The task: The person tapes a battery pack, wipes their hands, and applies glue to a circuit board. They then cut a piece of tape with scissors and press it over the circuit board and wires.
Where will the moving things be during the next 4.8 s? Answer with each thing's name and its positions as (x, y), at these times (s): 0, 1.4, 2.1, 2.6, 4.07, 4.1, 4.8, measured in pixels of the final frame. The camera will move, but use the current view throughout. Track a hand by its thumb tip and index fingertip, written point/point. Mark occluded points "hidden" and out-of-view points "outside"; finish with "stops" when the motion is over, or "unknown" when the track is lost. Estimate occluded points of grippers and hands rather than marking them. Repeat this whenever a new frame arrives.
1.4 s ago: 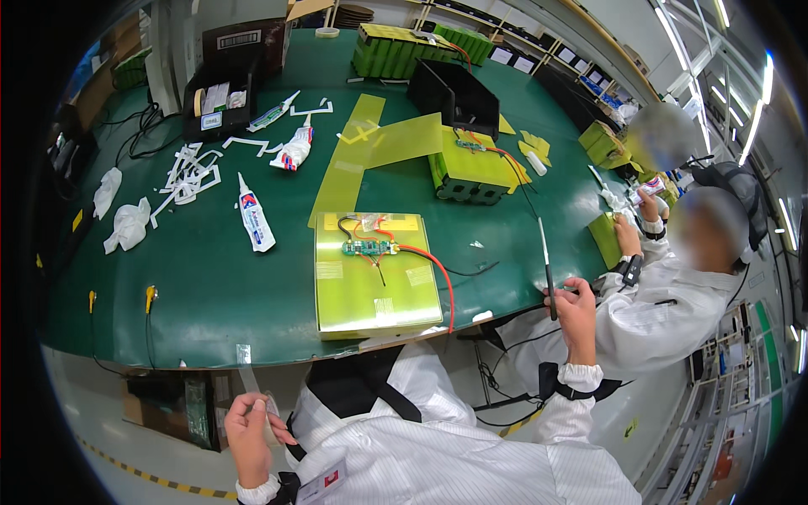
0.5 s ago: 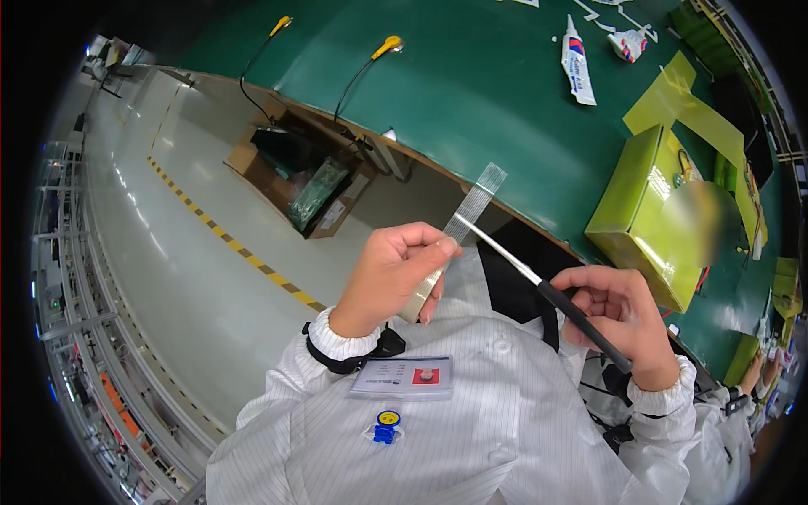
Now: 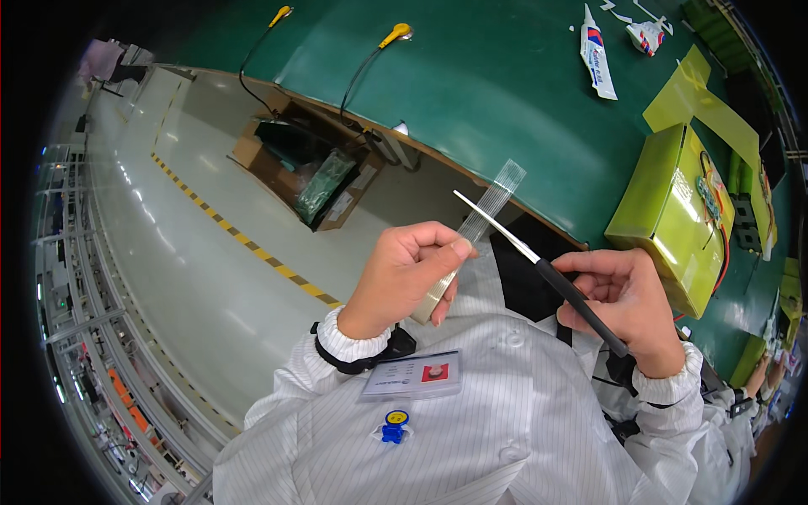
black-handled scissors: (537, 261) (539, 357) (724, 291) (730, 292) stops
roll of filament tape: (432, 293) (415, 266) (443, 11) (470, 23) (471, 30) stops
left hand: (462, 243)/(470, 263) (428, 302)/(441, 290) (489, 47)/(490, 24) (465, 57)/outside (590, 282)/(623, 265) (589, 282)/(623, 265) (648, 287)/(673, 265)
right hand: (558, 309)/(554, 275) (565, 437)/(588, 342) (717, 321)/(736, 303) (725, 327)/(737, 308) (714, 236)/(712, 239) (714, 236)/(711, 239) (701, 246)/(706, 237)

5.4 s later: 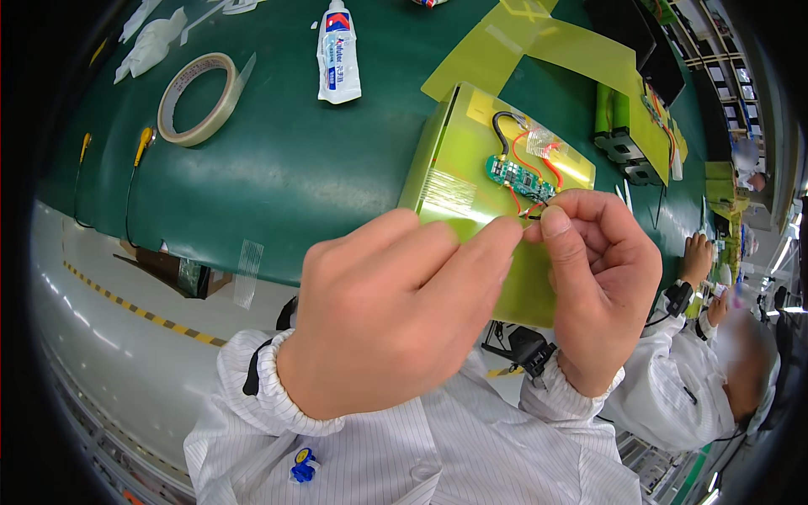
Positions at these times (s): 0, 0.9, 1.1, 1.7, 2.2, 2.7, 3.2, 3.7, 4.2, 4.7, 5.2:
thin black sensor wire: (538, 210) (531, 219) (529, 220) (512, 211) hidden hidden hidden (497, 207) (514, 208) stops
left hand: (466, 265)/(499, 227) (480, 230)/(512, 208) (470, 219)/(499, 203) (444, 239)/(497, 205) (432, 218)/(486, 196) (431, 221)/(486, 200) (428, 225)/(478, 199) (408, 258)/(476, 214) (472, 248)/(485, 225) (474, 243)/(486, 220) (482, 262)/(502, 227)
right hand: (556, 213)/(552, 211) (528, 244)/(539, 229) (528, 255)/(552, 233) (548, 279)/(579, 267) (551, 275)/(578, 265) (546, 279)/(577, 266) (545, 280)/(575, 268) (541, 288)/(567, 273) (530, 310)/(568, 299) (540, 275)/(575, 261) (520, 259)/(553, 240)

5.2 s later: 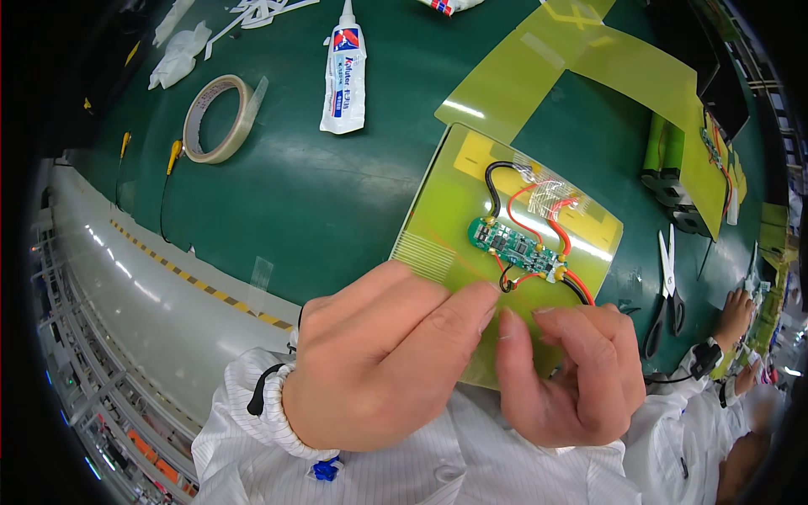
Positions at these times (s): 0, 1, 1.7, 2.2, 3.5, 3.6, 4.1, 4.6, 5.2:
left hand: (464, 316)/(483, 290) (453, 318)/(484, 285) (439, 332)/(506, 280) (430, 338)/(493, 281) (422, 337)/(492, 284) (422, 338)/(492, 284) (421, 332)/(488, 281) (401, 334)/(473, 295) (335, 367)/(372, 349)
right hand: (510, 316)/(543, 310) (515, 299)/(532, 283) (520, 303)/(532, 292) (517, 302)/(535, 290) (517, 311)/(531, 286) (517, 317)/(533, 289) (519, 329)/(529, 285) (542, 347)/(523, 287) (546, 353)/(526, 299)

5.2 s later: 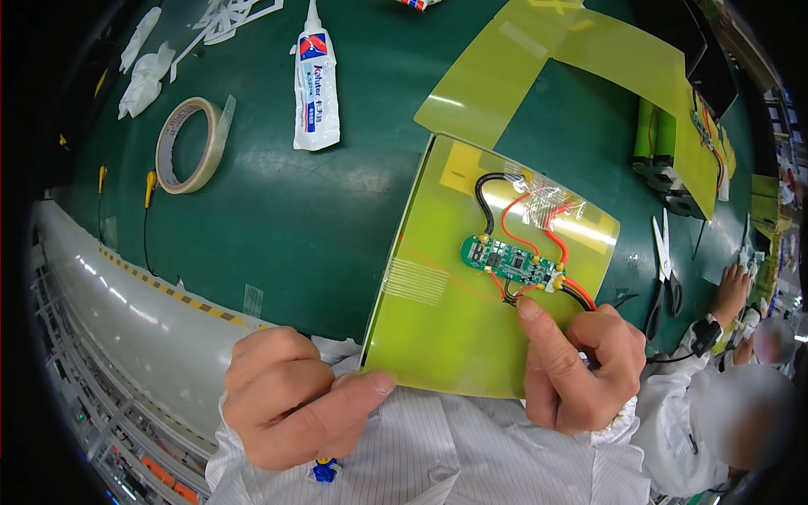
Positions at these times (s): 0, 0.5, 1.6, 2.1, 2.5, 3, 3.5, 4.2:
strip of clear filament tape: (252, 306) (252, 306) (252, 306) (258, 300) (255, 309) (337, 493) (448, 448) (482, 341)
thin black sensor wire: (509, 294) (507, 294) hidden hidden (513, 311) stops
left hand: (341, 391)/(376, 376) (396, 381)/(431, 381) (188, 319)/(180, 302) (236, 317)/(240, 279) (223, 322)/(233, 280) (232, 411)/(309, 407) (409, 431)/(405, 416) (448, 328)/(416, 322)
right hand: (548, 353)/(525, 307) (545, 354)/(527, 305) (386, 417)/(361, 409) (281, 304)/(273, 301) (271, 310)/(271, 310) (387, 478)/(431, 489) (498, 402)/(552, 387) (516, 339)/(528, 339)

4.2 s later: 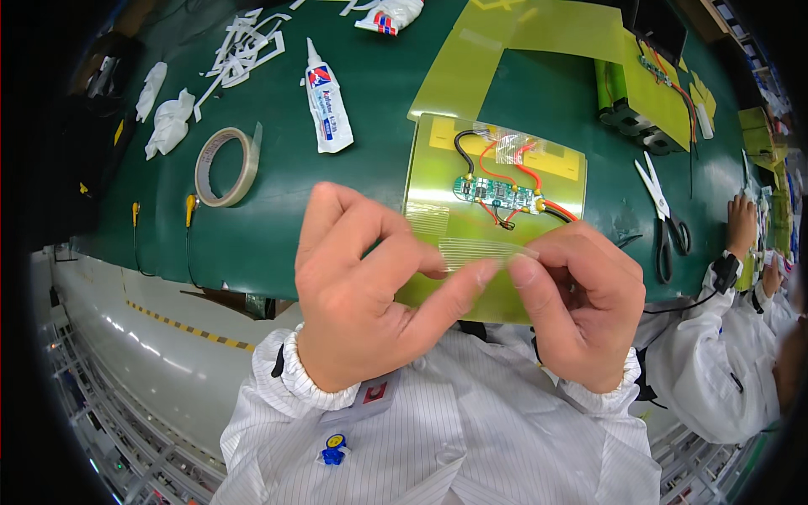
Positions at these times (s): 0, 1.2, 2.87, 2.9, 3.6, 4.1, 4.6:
strip of clear filament tape: (482, 255) (499, 222) stops
left hand: (459, 264)/(430, 259) (492, 304)/(471, 231) (497, 309)/(482, 233) (497, 310)/(482, 233) (500, 314)/(478, 230) (498, 317)/(476, 233) (490, 322)/(465, 228)
right hand: (518, 265)/(529, 263) (532, 241)/(540, 245) (534, 235)/(547, 249) (534, 236)/(547, 250) (533, 293)/(524, 245) (525, 297)/(527, 242) (534, 292)/(528, 232)

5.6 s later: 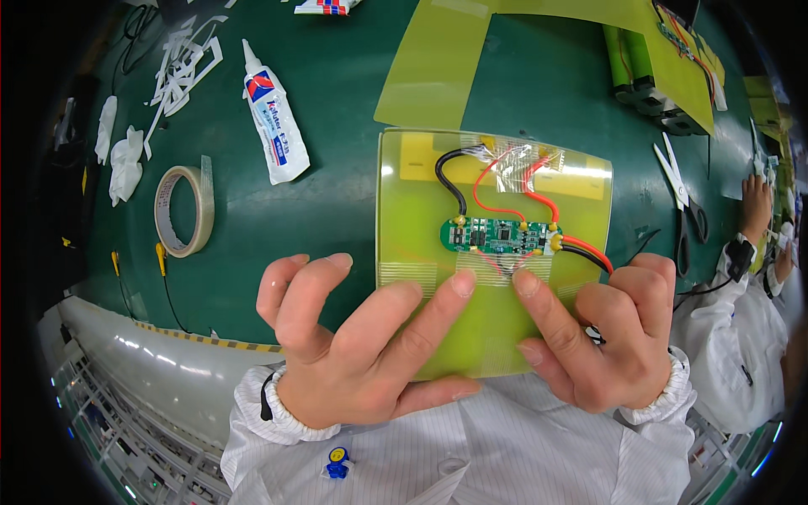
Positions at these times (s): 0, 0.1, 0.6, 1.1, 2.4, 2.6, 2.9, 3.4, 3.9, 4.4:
left hand: (473, 388)/(438, 286) (475, 389)/(443, 284) (449, 346)/(445, 266) (381, 327)/(337, 262) (477, 227)/(486, 175) (480, 168)/(472, 148) (488, 162)/(481, 147) (486, 157)/(486, 142) (482, 157)/(493, 142) (477, 161)/(487, 145)
right hand: (542, 342)/(530, 282) (543, 339)/(532, 279) (546, 317)/(545, 264) (627, 280)/(637, 251) (545, 176)/(559, 170) (554, 174)/(567, 179) (556, 172)/(560, 170) (546, 168)/(555, 166) (554, 172)/(561, 173) (533, 170)/(543, 154)

